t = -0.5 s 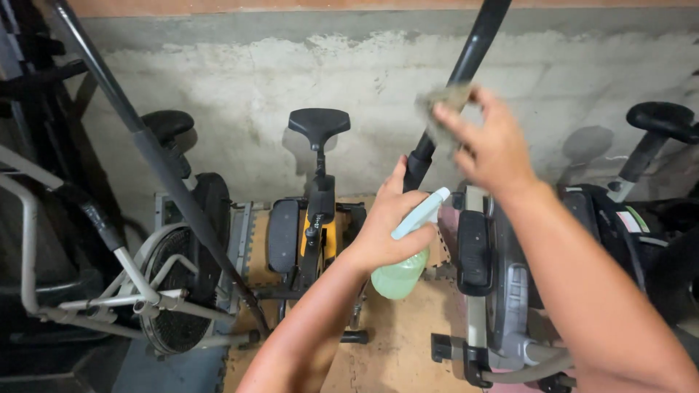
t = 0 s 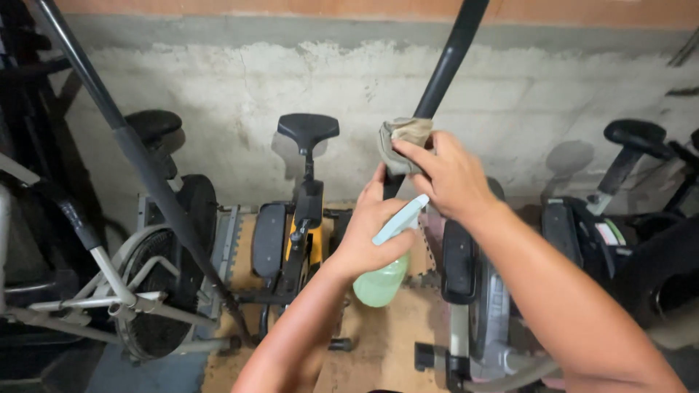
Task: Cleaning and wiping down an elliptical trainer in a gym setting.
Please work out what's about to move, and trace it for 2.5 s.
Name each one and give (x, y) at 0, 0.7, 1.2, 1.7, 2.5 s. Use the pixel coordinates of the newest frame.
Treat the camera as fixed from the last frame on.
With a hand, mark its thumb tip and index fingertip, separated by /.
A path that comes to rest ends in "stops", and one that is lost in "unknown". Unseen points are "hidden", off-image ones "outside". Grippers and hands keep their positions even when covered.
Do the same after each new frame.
green spray bottle: (383, 270) (387, 246) (396, 167) (425, 141) (414, 135)
gray-beige cleaning cloth: (403, 143) (450, 68) outside outside outside
left hand: (409, 233)/(416, 210) (414, 211)/(420, 197) (432, 127)/(446, 109) (464, 101)/(485, 81) (452, 95)/(467, 80)
right hand: (421, 167)/(402, 134) (453, 104)/(437, 69) (522, 14)/outside outside outside

